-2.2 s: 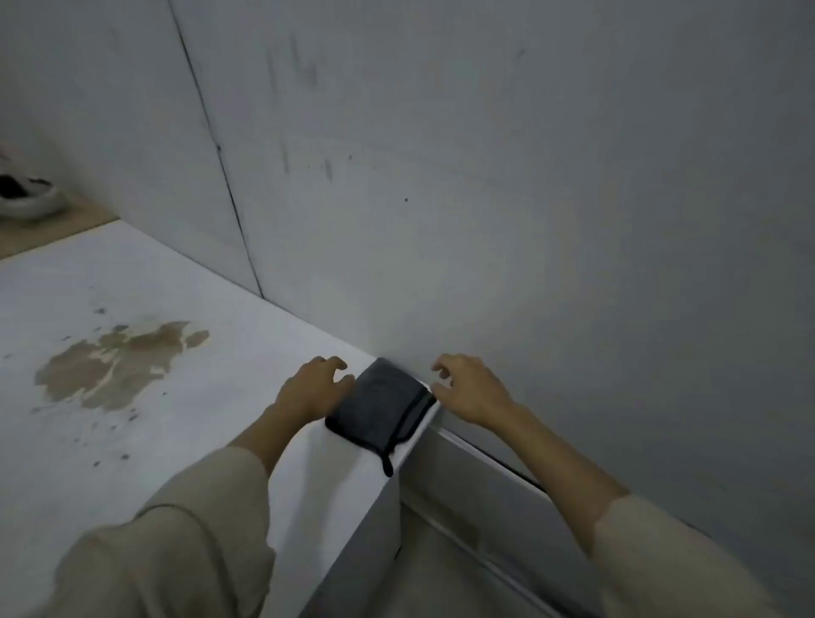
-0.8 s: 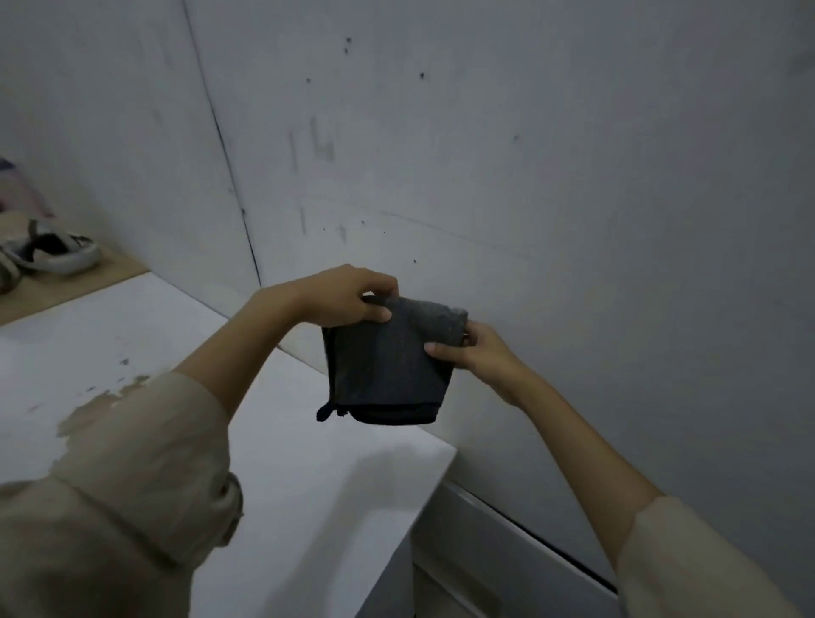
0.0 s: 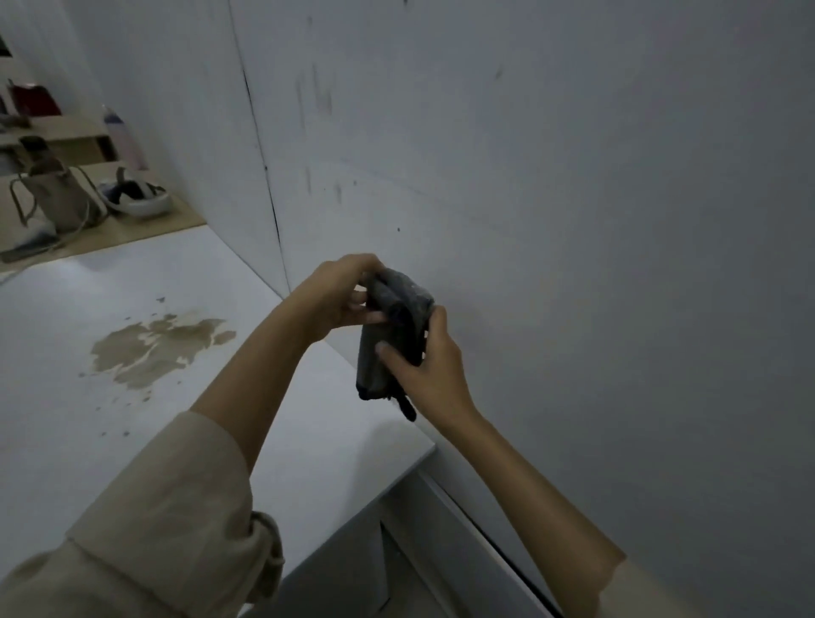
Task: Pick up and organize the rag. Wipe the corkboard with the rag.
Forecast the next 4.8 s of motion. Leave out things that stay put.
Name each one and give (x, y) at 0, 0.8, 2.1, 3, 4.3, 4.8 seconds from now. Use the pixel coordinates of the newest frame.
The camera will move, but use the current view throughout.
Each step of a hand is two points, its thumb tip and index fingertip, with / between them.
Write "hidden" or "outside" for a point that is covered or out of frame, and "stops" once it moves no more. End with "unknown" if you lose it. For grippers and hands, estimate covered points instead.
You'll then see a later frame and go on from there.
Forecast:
dark gray rag: (392, 334) (461, 593) hidden hidden hidden hidden
left hand: (384, 271)/(387, 278) (446, 538)/(444, 512) unknown
right hand: (379, 339)/(402, 316) (475, 530)/(466, 515) unknown

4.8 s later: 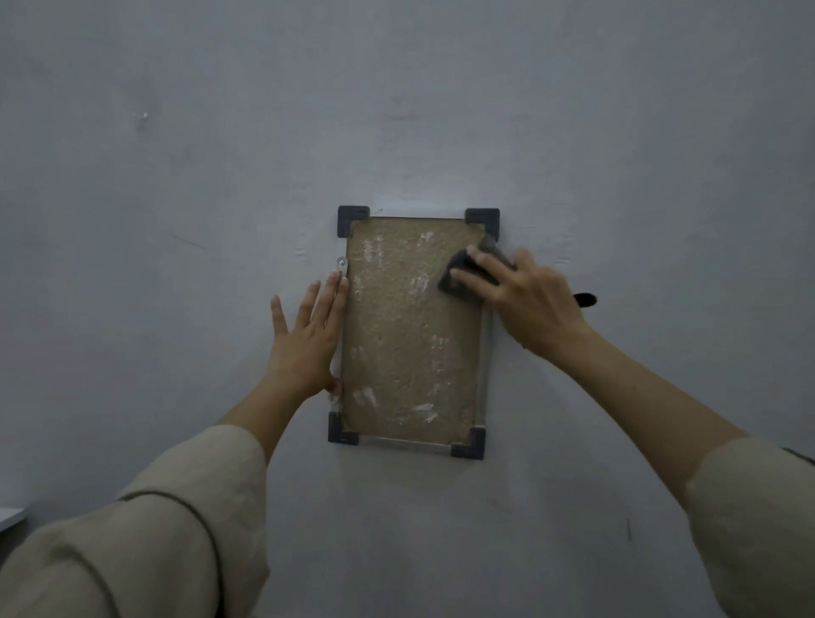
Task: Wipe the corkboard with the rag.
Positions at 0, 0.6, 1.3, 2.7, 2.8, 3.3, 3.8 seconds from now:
dark gray rag: (474, 271) (464, 301) (456, 263) (449, 224) (456, 229) (492, 241) (465, 301)
right hand: (505, 286)/(463, 263) (495, 327)/(450, 306) (474, 281)/(439, 253) (465, 241)/(439, 206) (459, 252)/(437, 216) (507, 265)/(478, 227) (484, 324)/(450, 288)

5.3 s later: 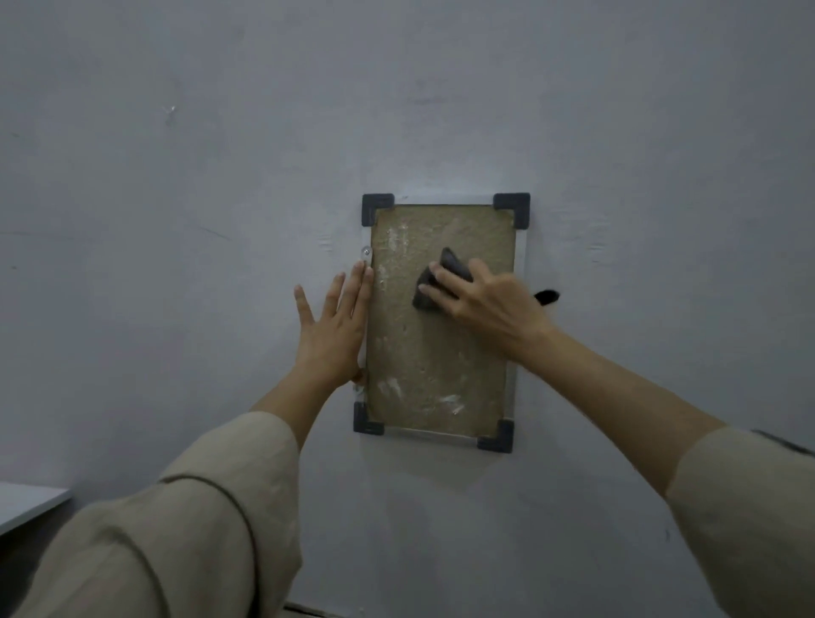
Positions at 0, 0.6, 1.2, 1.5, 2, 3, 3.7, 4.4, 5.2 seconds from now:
dark gray rag: (442, 280) (456, 217) (465, 213) (504, 234) (496, 291) (452, 218) (433, 203) (415, 213) (384, 228)
left hand: (371, 373)/(360, 268) (371, 374)/(360, 270) (372, 372)/(359, 269) (370, 374)/(360, 270) (372, 380)/(361, 268) (371, 376)/(361, 269) (371, 375)/(360, 270) (371, 371)/(357, 281) (370, 371)/(353, 293)
right hand: (456, 293)/(415, 272) (459, 236)/(442, 201) (467, 237)/(452, 200) (518, 257)/(491, 220) (513, 313)/(474, 279) (461, 235)/(440, 204) (438, 219)/(421, 190) (426, 227)/(406, 201) (394, 242)/(369, 220)

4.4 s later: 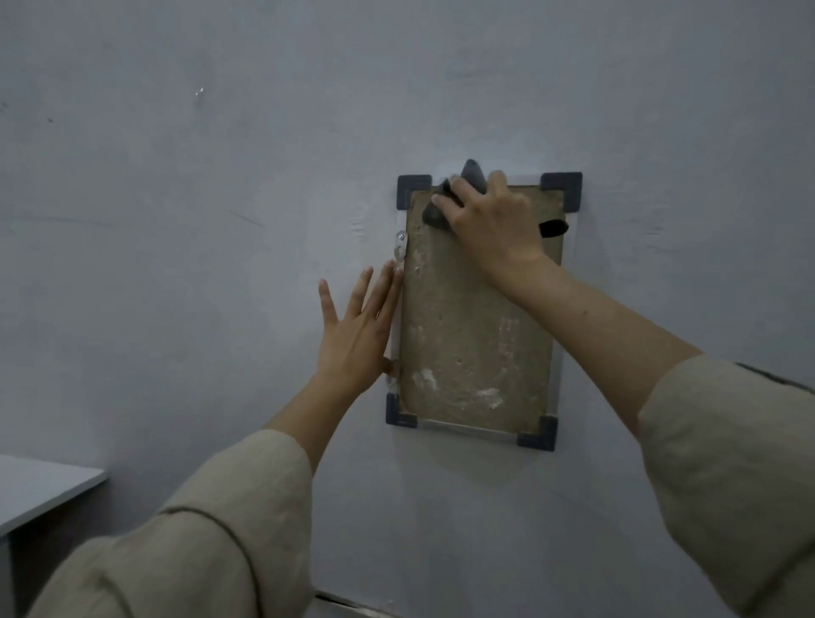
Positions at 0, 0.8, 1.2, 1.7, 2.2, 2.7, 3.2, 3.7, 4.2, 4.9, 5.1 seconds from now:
dark gray rag: (456, 195) (423, 211) (432, 191) (447, 199) (433, 245) (441, 249) (472, 232) (430, 272) (433, 238) (432, 237) (436, 286)
right hand: (467, 210)/(446, 182) (433, 225)/(406, 202) (439, 199)/(417, 181) (454, 219)/(432, 190) (446, 266)/(412, 241) (458, 264)/(426, 242) (482, 261)/(457, 222) (437, 295)/(407, 268) (442, 255)/(414, 233) (443, 256)/(413, 231) (448, 294)/(409, 283)

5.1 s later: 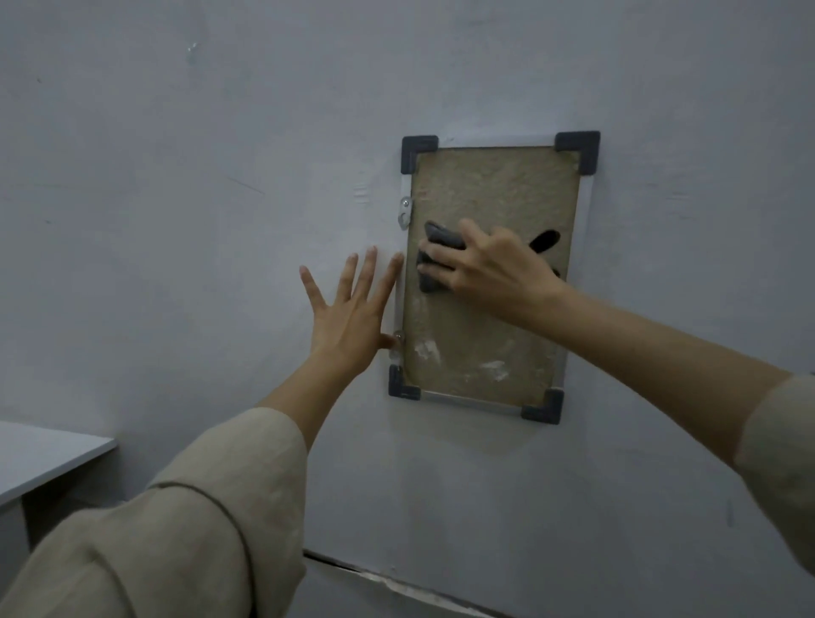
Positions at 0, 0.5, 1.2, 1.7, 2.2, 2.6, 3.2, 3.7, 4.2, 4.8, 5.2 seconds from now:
dark gray rag: (441, 255) (455, 257) (481, 250) (546, 248) (582, 206) (569, 280) (508, 289) (444, 293) (447, 302) (418, 297) (405, 311)
left hand: (405, 333)/(392, 248) (405, 332)/(394, 249) (404, 333)/(392, 248) (405, 332)/(394, 249) (404, 334)/(393, 248) (409, 318)/(405, 246) (512, 289)/(477, 239) (434, 316)/(439, 251) (412, 318)/(459, 288) (384, 322)/(420, 278) (362, 334)/(408, 296)
right hand: (453, 264)/(412, 252) (473, 274)/(427, 256) (499, 266)/(453, 255) (575, 276)/(529, 252) (607, 230)/(560, 199) (589, 309)/(554, 259) (509, 310)/(549, 210) (533, 284)/(553, 219) (544, 348)/(559, 220) stops

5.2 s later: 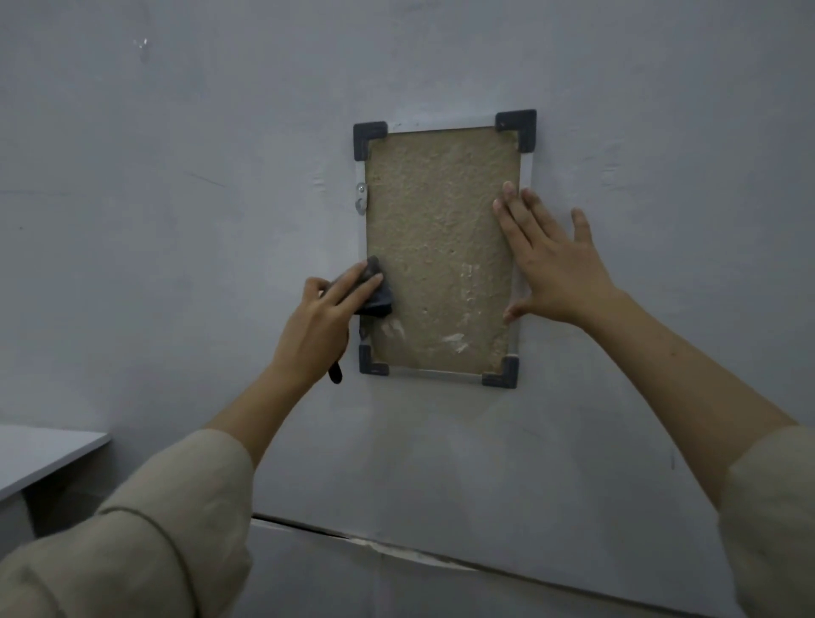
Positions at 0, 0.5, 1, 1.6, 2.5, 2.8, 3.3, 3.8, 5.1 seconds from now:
dark gray rag: (368, 292) (376, 322) (386, 308) (383, 280) (387, 343) (383, 249) (380, 364) (364, 277) (378, 356)
left hand: (329, 316)/(370, 278) (335, 342)/(386, 309) (354, 331)/(392, 293) (352, 297)/(388, 263) (351, 358)/(396, 327) (351, 258)/(385, 222) (339, 378)/(391, 351) (335, 284)/(369, 244) (344, 370)/(378, 326)

